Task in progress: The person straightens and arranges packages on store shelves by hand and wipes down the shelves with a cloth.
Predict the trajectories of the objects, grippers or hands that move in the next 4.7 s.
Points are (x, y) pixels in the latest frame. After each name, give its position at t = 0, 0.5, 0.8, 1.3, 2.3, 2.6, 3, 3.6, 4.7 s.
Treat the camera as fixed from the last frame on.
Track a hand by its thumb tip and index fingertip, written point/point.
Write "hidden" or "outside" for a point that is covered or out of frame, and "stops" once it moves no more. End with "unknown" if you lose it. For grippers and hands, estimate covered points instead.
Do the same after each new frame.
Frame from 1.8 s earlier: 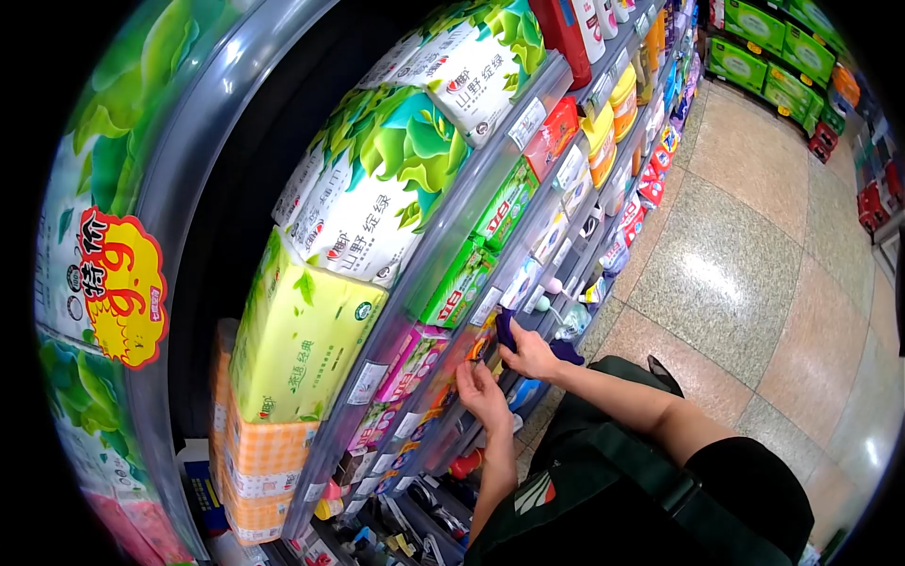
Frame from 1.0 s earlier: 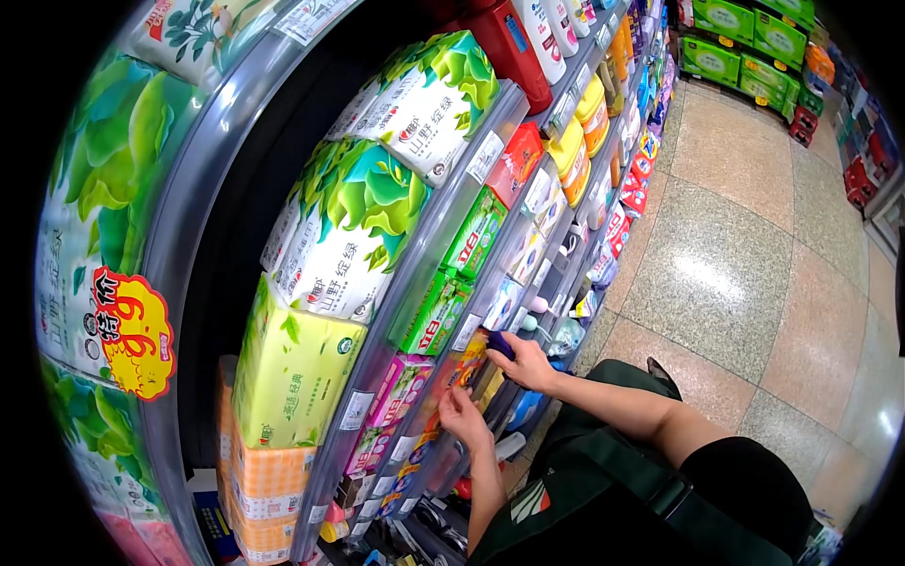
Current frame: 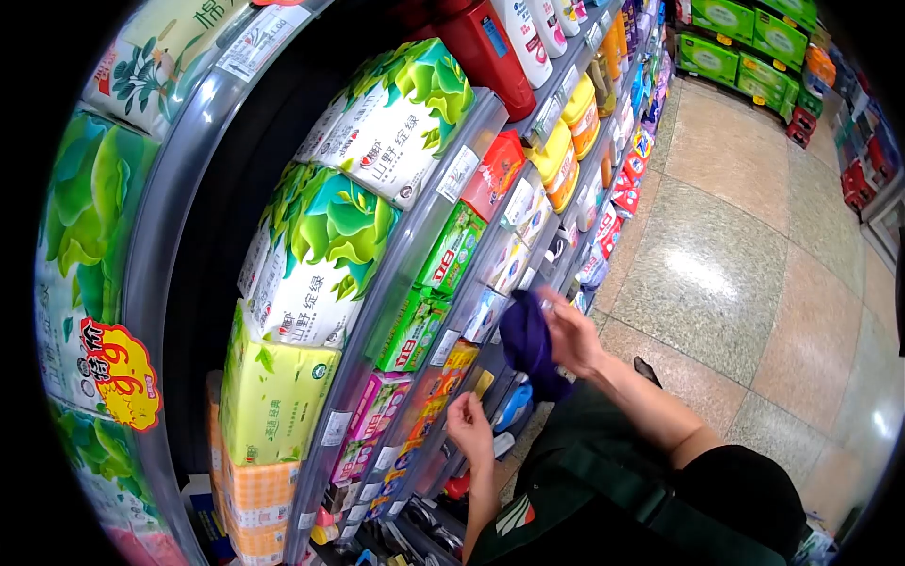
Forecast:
dark purple cloth: (530, 342) (572, 296) (557, 232) (520, 315) (417, 495) (404, 514) (397, 550) (412, 530) (402, 530)
left hand: (467, 398)/(465, 395) (500, 412)/(496, 405) (498, 443)/(495, 438) (507, 458)/(503, 453) outside outside outside (378, 531)/(361, 529) (366, 525)/(354, 523)
right hand: (543, 317)/(527, 307) (576, 275)/(572, 268) (556, 227)/(562, 209) (512, 312)/(518, 286) (413, 495)/(408, 481) (400, 519)/(393, 507) (395, 547)/(383, 539) (391, 522)/(382, 509) (371, 521)/(367, 504)

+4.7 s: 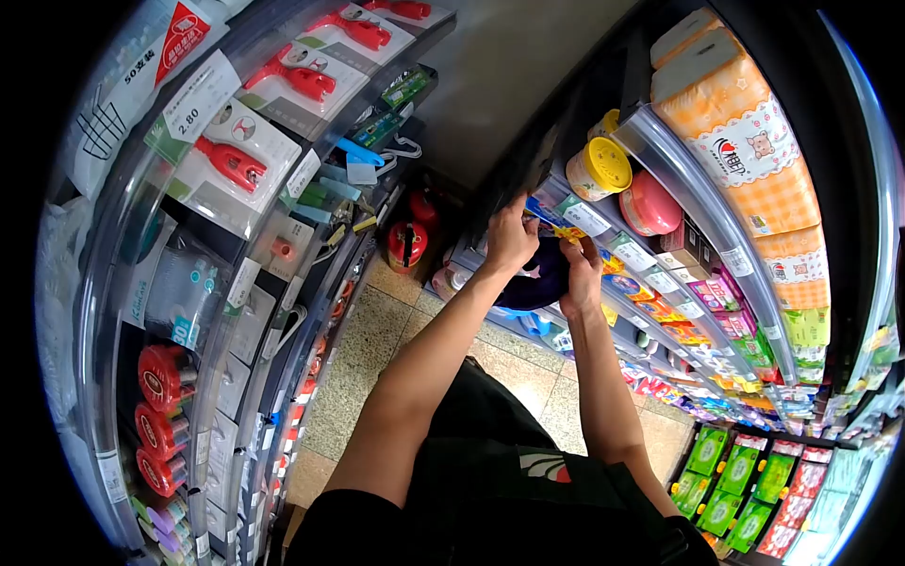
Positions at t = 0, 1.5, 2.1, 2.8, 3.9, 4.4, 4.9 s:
dark purple cloth: (534, 280) (474, 421) (439, 293) (513, 236) (501, 224) (503, 230) (507, 235)
left hand: (539, 220)/(529, 190) (467, 417)/(473, 419) (515, 261)/(490, 220) (546, 217)/(540, 161) (540, 218)/(545, 162) (542, 210)/(545, 161) (549, 213)/(545, 162)
right hand: (563, 241)/(571, 226) (637, 276)/(655, 263) (599, 230)/(605, 213) (606, 230)/(621, 210) (613, 261)/(617, 259) (615, 263)/(621, 256) (609, 262)/(614, 243)

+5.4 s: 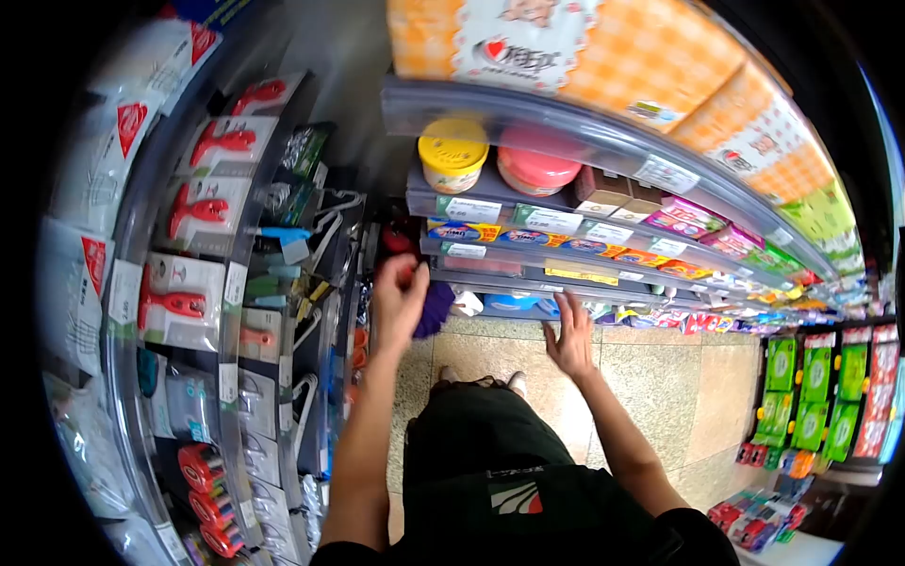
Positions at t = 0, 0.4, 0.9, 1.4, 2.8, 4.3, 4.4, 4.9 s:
dark purple cloth: (433, 307) (533, 345) (539, 300) (537, 292) (596, 306) (616, 305) stops
left hand: (429, 270)/(418, 261) (518, 307)/(515, 290) (525, 272)/(503, 230) (527, 276)/(505, 229) (585, 284)/(568, 235) (585, 271)/(566, 235) (583, 271)/(565, 234) (595, 284)/(573, 236)
right hand: (542, 322)/(559, 291) (539, 307)/(544, 287) (549, 265)/(569, 243) (544, 266)/(569, 242) (601, 283)/(636, 254) (611, 287)/(641, 256) stops

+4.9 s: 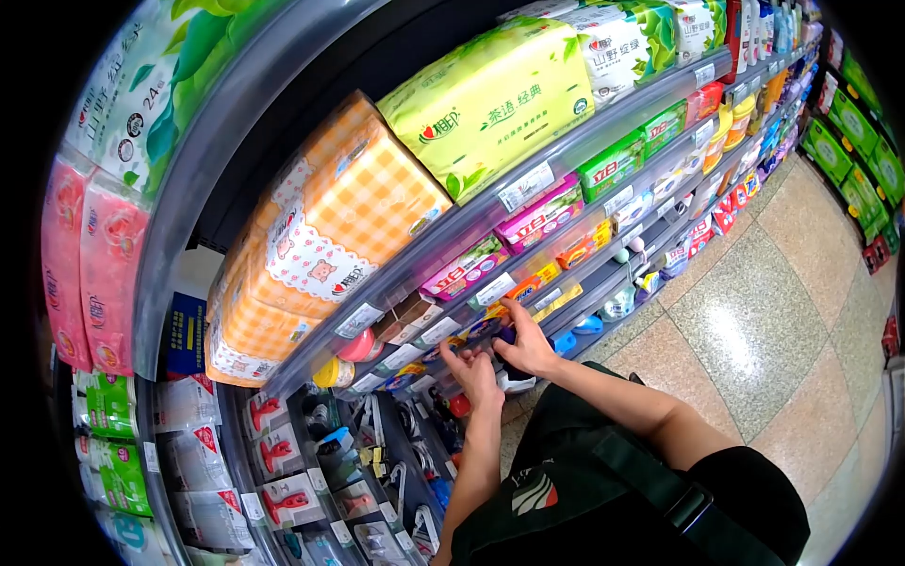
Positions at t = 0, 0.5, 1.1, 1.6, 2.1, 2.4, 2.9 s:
dark purple cloth: (515, 350) (526, 354) (634, 356) (612, 365) (548, 433) (553, 450) (464, 419)
left hand: (485, 354)/(445, 336) (489, 363)/(449, 342) (524, 446)/(520, 437) (574, 473)/(562, 470) (533, 434)/(542, 423) (533, 446)/(542, 435) (378, 399)/(363, 396)
right hand: (497, 341)/(504, 299) (511, 334)/(516, 305) (629, 328)/(624, 338) (607, 348)/(603, 354) (546, 438)/(545, 410) (546, 454)/(536, 430) (463, 422)/(444, 377)

